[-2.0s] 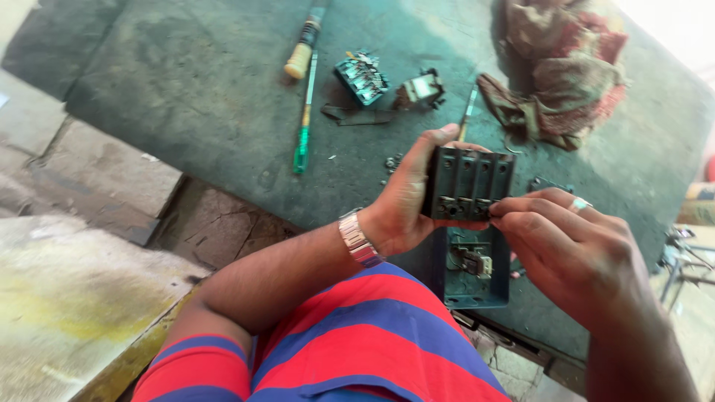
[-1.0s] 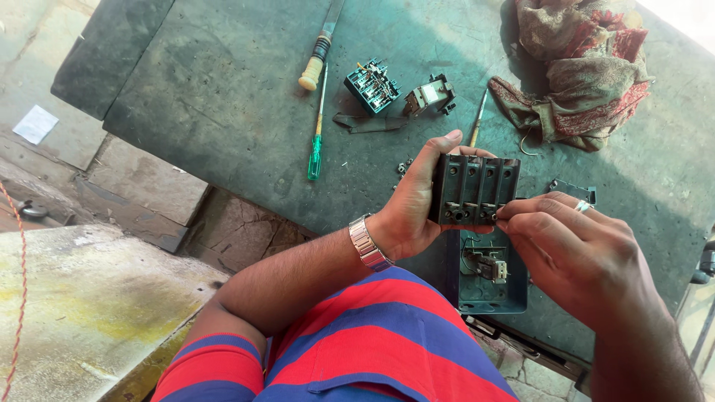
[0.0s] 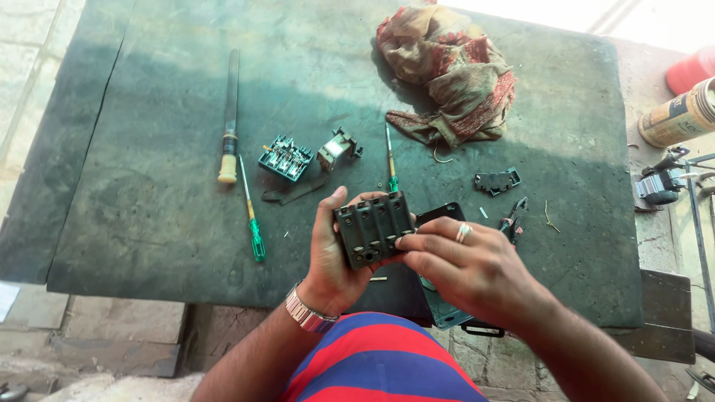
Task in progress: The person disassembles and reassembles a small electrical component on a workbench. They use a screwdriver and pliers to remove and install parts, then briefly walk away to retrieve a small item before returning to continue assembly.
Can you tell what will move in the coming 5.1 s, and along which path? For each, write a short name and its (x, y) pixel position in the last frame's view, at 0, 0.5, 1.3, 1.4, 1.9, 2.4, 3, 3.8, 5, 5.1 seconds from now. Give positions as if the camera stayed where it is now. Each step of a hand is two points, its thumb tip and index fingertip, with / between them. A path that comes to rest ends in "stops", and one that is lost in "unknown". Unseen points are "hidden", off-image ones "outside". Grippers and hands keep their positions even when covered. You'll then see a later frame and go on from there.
black terminal block with metal contacts: (374, 229) (366, 226) (383, 247) (384, 252) (423, 246) (410, 254) (378, 250) (423, 250) (407, 220) (408, 215)
left hand: (334, 187)/(388, 195) (323, 190)/(377, 194) (347, 214)/(387, 221) (350, 219)/(390, 226) (292, 211)/(353, 204) (311, 217)/(359, 211) (336, 215)/(392, 222) (425, 281)/(403, 223) (398, 232)/(395, 208) (401, 232)/(396, 209)
right hand: (421, 270)/(414, 257) (417, 272)/(403, 257) (417, 266)/(415, 224) (414, 271)/(412, 225) (444, 260)/(437, 210) (428, 273)/(423, 220) (445, 265)/(432, 246) (419, 293)/(460, 228) (450, 232)/(442, 220) (450, 236)/(440, 224)

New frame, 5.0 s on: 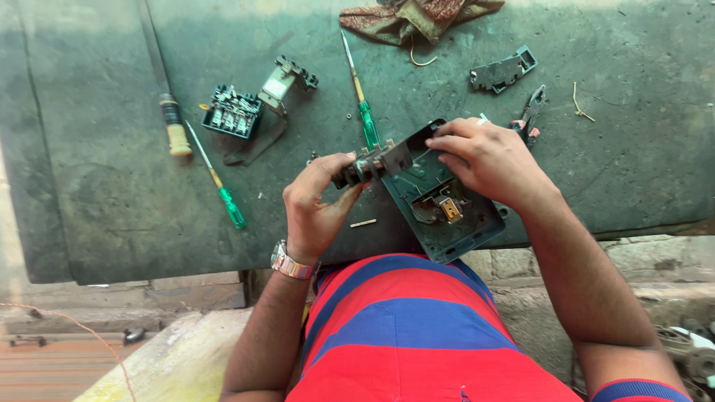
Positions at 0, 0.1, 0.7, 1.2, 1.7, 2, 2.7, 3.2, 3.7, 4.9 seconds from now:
black terminal block with metal contacts: (372, 166) (374, 158) (424, 158) (429, 161) (427, 164) (423, 161) (427, 167) stops
left hand: (365, 181)/(351, 155) (369, 180)/(354, 154) (420, 178)/(409, 151) (426, 183)/(416, 158) (419, 185)/(405, 169) (419, 181)/(404, 161) (419, 187)/(403, 168) stops
right hand: (440, 160)/(428, 145) (441, 163)/(428, 149) (519, 241)/(509, 232) (486, 200)/(476, 188) (454, 193)/(447, 187) (459, 200)/(444, 191) (457, 198)/(440, 192) (459, 196)/(435, 186) (460, 193)/(438, 185) (415, 216)/(412, 204)

